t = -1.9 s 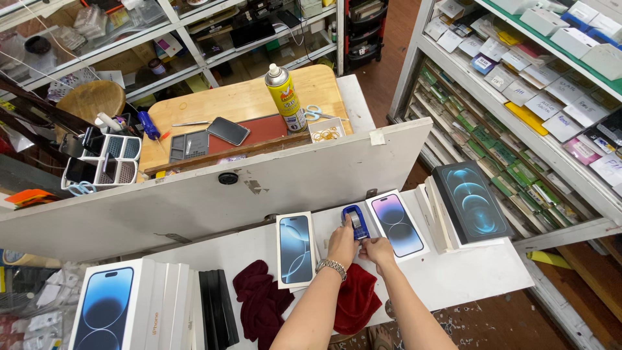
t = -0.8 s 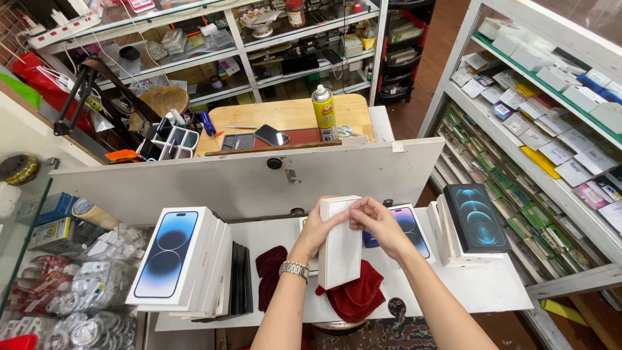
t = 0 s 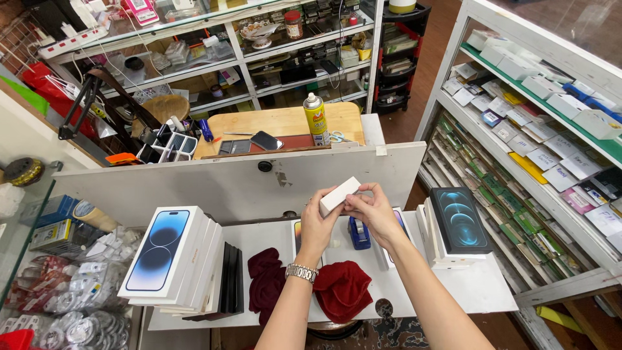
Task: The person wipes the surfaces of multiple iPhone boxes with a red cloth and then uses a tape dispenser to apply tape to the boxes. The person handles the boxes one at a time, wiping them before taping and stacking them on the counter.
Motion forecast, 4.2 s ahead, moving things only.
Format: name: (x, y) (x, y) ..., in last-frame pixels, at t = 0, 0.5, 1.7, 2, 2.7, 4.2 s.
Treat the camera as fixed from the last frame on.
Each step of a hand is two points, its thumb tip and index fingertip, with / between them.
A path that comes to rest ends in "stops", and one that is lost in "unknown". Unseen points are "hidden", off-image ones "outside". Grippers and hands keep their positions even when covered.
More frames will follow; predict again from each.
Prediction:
white iPhone box with teal-blue phone picture: (338, 202) (341, 203) (353, 241) (357, 227) (395, 228) (400, 240)
left hand: (343, 204)/(336, 189) (344, 206)/(337, 190) (339, 203)/(339, 196) (330, 189)/(334, 188) (355, 232)/(351, 229) (357, 251)/(352, 217)
right hand: (351, 197)/(358, 189) (349, 195)/(361, 190) (342, 195)/(349, 175) (377, 220)/(358, 222) (381, 250)/(402, 222) (366, 254)/(364, 258)

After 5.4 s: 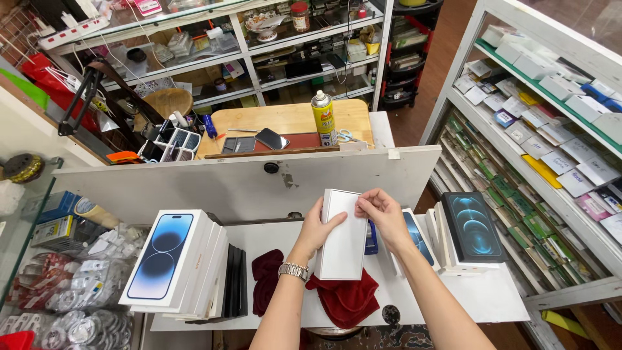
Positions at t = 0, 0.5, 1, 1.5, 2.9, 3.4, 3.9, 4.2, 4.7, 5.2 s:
white iPhone box with gold phone picture: (343, 235) (358, 212) (363, 211) (363, 234) (405, 235) (419, 234) stops
white iPhone box with light blue phone picture: (162, 257) (162, 257) (162, 257) (162, 257) (162, 257) (162, 257) (179, 248) (222, 218) (301, 223) (334, 231)
left hand: (344, 215)/(336, 201) (359, 217)/(344, 204) (357, 218)/(353, 203) (359, 221)/(345, 211) (403, 237)/(387, 228) (319, 211)/(311, 202) (220, 246)/(165, 212) (223, 207)/(228, 196) (304, 210)/(296, 203) (337, 221)/(329, 213)
right hand: (362, 200)/(361, 200) (371, 203)/(378, 192) (371, 204)/(378, 196) (374, 184)/(382, 173) (414, 237)/(424, 218) (320, 215)/(318, 204) (233, 234)/(227, 233) (251, 206)/(243, 196) (347, 213)/(349, 206) (380, 240)/(382, 243)

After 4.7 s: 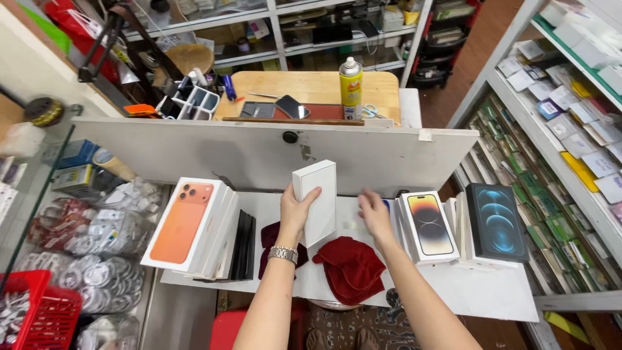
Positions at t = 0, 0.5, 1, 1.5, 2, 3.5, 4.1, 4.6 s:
white iPhone box with light blue phone picture: (316, 202) (347, 212) (339, 209) (338, 211) (338, 211) (344, 213) (354, 213) (372, 233)
piece of clear tape: hidden hidden hidden hidden hidden (377, 211) (375, 193) (378, 200)
left hand: (319, 190)/(312, 182) (352, 204)/(343, 196) (345, 203)/(338, 196) (345, 203)/(339, 195) (343, 202)/(336, 193) (348, 202)/(340, 199) (355, 201)/(344, 191) (364, 199)/(357, 192)
right hand: (362, 198)/(365, 191) (392, 229)/(393, 233) (388, 229)/(386, 239) (394, 236)/(391, 240) (390, 242)/(385, 244) (383, 217)/(380, 217) (383, 193)/(379, 193) (380, 204)/(380, 205)

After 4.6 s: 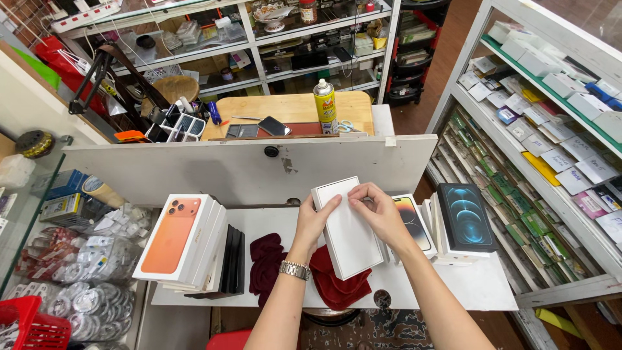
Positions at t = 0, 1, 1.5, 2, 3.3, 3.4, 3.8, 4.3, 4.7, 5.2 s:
white iPhone box with light blue phone picture: (347, 227) (336, 231) (327, 249) (327, 249) (327, 249) (327, 249) (327, 249) (327, 249) (327, 249) (326, 228)
piece of clear tape: (350, 197) (350, 196) (355, 190) (359, 196) (343, 195) (337, 199) (315, 203) (301, 187) (316, 196) (345, 199)
left hand: (338, 198)/(333, 194) (316, 210)/(305, 206) (347, 198)/(351, 189) (357, 202)/(355, 199) (341, 197)/(340, 196) (335, 200)/(334, 202) (311, 204)/(310, 205) (297, 188)/(299, 188) (292, 210)/(286, 207) (317, 221)/(311, 217)
right hand: (352, 200)/(353, 202) (367, 192)/(364, 198) (365, 192)/(363, 197) (365, 196)/(363, 201) (348, 198)/(344, 197) (343, 202)/(341, 201) (324, 205)/(320, 205) (314, 192)/(309, 187) (321, 195)/(320, 198) (350, 197)/(349, 200)

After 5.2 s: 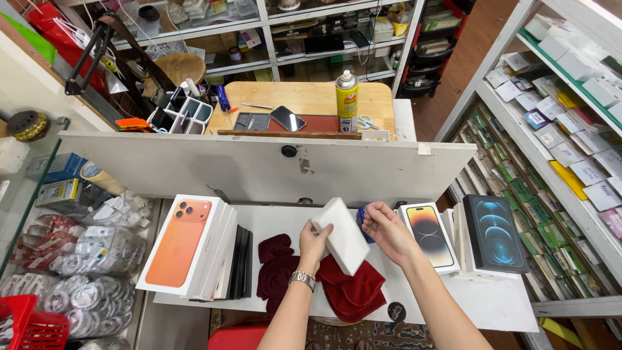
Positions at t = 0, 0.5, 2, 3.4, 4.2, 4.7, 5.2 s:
white iPhone box with light blue phone picture: (341, 235) (354, 207) (372, 208) (409, 219) (440, 237) stops
white iPhone box with orange phone picture: (180, 242) (180, 242) (180, 242) (180, 242) (180, 242) (186, 250) (284, 209)
piece of clear tape: (366, 209) (361, 205) (373, 195) hidden hidden hidden hidden
left hand: (331, 227)/(324, 222) (349, 221)/(342, 201) (369, 209)/(359, 194) (414, 227)/(404, 221) (302, 201)/(294, 191) (177, 225)/(174, 235) (298, 199)/(260, 179)
right hand: (372, 208)/(371, 211) (363, 205)/(361, 206) (375, 196)/(383, 204) (406, 257)/(422, 228) (332, 229)/(333, 216) (222, 237)/(229, 225) (292, 221)/(309, 199)

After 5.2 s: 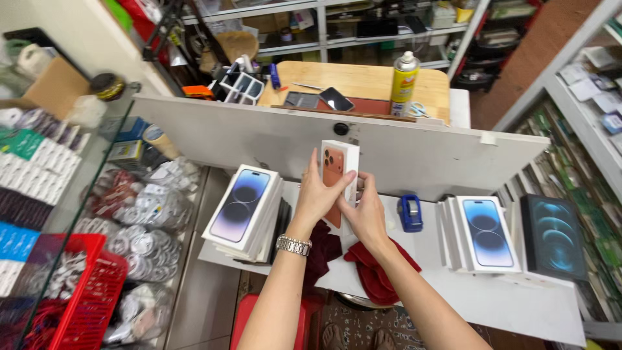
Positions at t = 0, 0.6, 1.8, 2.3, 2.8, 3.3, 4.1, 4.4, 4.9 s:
white iPhone box with orange phone picture: (338, 180) (385, 207) (384, 209) (390, 207) (393, 206) (395, 205) (399, 206) (407, 197) (435, 195)
left hand: (349, 175)/(312, 152) (382, 206)/(374, 195) (383, 209)/(377, 198) (391, 208)/(387, 197) (395, 206)/(392, 194) (400, 198)/(395, 187) (404, 199)/(399, 188) (402, 202)/(399, 190) (411, 209)/(422, 182)
right hand: (338, 196)/(357, 177) (414, 222)/(417, 225) (415, 219)/(418, 225) (412, 215)/(418, 227) (416, 219)/(418, 227) (419, 224)/(419, 230) (411, 236)/(410, 241) (429, 205)/(422, 203) (434, 201)/(427, 206)

